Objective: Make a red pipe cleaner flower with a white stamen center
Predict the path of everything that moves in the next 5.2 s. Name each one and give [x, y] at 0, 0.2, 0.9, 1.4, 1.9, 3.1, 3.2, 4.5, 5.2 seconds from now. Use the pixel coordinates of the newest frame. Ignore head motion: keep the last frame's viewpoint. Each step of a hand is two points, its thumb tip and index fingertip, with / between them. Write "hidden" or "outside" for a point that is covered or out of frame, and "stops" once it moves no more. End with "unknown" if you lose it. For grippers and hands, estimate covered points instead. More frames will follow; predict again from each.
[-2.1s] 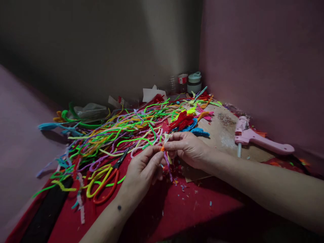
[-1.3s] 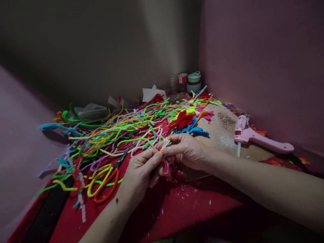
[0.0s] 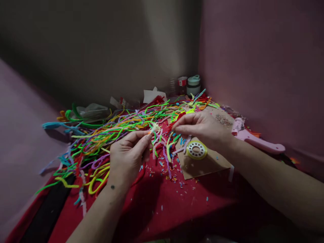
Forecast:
white stamen bundle with orange wrap: [154, 129] [156, 134] [165, 141] [160, 140] [162, 142] [162, 142] [163, 142] [168, 141] [166, 146]
yellow tape roll: [196, 150] [194, 151] [196, 154] [174, 157] [172, 159] [163, 156] [163, 156] hidden hidden
left hand: [152, 137]/[153, 138] [154, 142]/[154, 143] [164, 147]/[163, 150] [160, 145]/[159, 148] [163, 147]/[164, 154] [162, 147]/[163, 152] [163, 147]/[163, 151] [167, 150]/[166, 148] [166, 153]/[166, 157]
right hand: [176, 132]/[175, 134] [191, 150]/[192, 152] [196, 156]/[197, 153] [172, 155]/[167, 152] [168, 156]/[160, 153] [166, 151]/[167, 154] [165, 151]/[166, 154] [166, 147]/[167, 151] [166, 155]/[163, 157]

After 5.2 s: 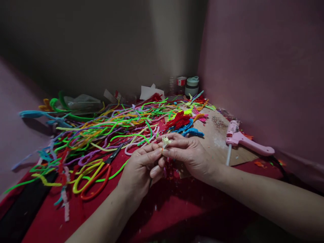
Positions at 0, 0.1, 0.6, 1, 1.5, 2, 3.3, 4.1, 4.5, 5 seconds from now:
white stamen bundle with orange wrap: [165, 143] [167, 145] [173, 145] [171, 140] [170, 140] [170, 142] [172, 150] [171, 149] [168, 142] [167, 141]
left hand: [164, 150]/[164, 155] [165, 151]/[166, 156] [168, 150]/[168, 155] [166, 155]/[167, 145] [167, 152]/[168, 151] [168, 153]/[170, 154] [169, 158]/[168, 160] [168, 157]/[168, 160] [166, 153]/[166, 148] [162, 153]/[165, 156]
right hand: [165, 152]/[162, 154] [166, 154]/[162, 155] [169, 149]/[168, 151] [168, 147]/[168, 144] [168, 149]/[169, 146] [170, 151]/[170, 146] [171, 157]/[170, 152] [168, 157]/[166, 155] [166, 149]/[168, 146] [165, 150]/[165, 149]

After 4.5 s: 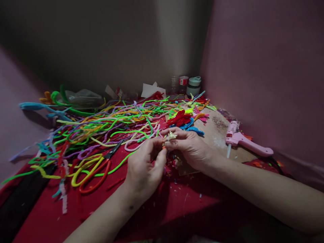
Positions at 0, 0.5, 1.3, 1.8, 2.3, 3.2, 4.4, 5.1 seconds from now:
left hand: [166, 149]/[166, 145] [162, 149]/[165, 152] [167, 148]/[167, 146] [166, 147]/[167, 157] [170, 152]/[168, 167] [167, 149]/[166, 155] [165, 148]/[165, 156] [162, 149]/[167, 149]
right hand: [167, 145]/[168, 143] [165, 145]/[166, 145] [168, 143]/[170, 141] [166, 144]/[167, 144] [170, 149]/[172, 148] [165, 143]/[164, 141] [167, 144]/[164, 142] [165, 144]/[167, 143]

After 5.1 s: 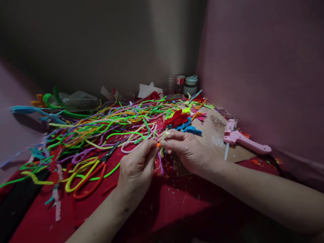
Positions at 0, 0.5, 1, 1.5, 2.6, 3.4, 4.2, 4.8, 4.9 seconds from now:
white stamen bundle with orange wrap: [164, 136] [152, 129] [158, 132] [157, 131] [158, 131] [156, 132] [158, 133] stops
yellow tape roll: hidden [165, 142] hidden hidden hidden hidden [167, 145] [169, 148] [169, 148]
left hand: [159, 150]/[163, 150] [154, 142]/[153, 148] [157, 144]/[161, 148] [155, 140]/[155, 149] [158, 142]/[160, 150] [157, 143]/[157, 149] [159, 145]/[159, 152] [160, 147]/[161, 146] [157, 147]/[160, 146]
right hand: [161, 144]/[163, 144] [151, 138]/[152, 138] [155, 138]/[154, 138] [158, 138]/[155, 138] [156, 140]/[155, 141] [158, 139]/[155, 138] [158, 139]/[156, 140] [158, 138]/[156, 137] [157, 140]/[156, 140]

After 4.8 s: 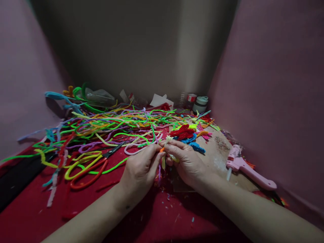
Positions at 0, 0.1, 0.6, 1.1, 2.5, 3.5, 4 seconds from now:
right hand: [165, 147]/[163, 145] [164, 148]/[162, 147] [163, 152]/[161, 152] [163, 149]/[162, 150] [166, 148]/[166, 147] [164, 150]/[163, 149] [162, 149]/[159, 148]

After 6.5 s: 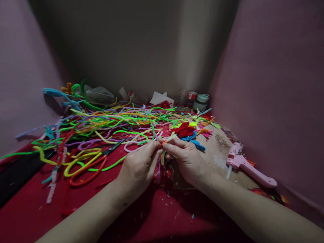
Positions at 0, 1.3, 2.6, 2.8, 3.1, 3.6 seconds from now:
left hand: [161, 153]/[165, 149] [160, 154]/[164, 148] [165, 150]/[167, 155] [165, 149]/[166, 159] [164, 154]/[165, 155] [160, 153]/[164, 153]
right hand: [164, 146]/[162, 149] [163, 148]/[157, 144] [165, 146]/[158, 148] unknown

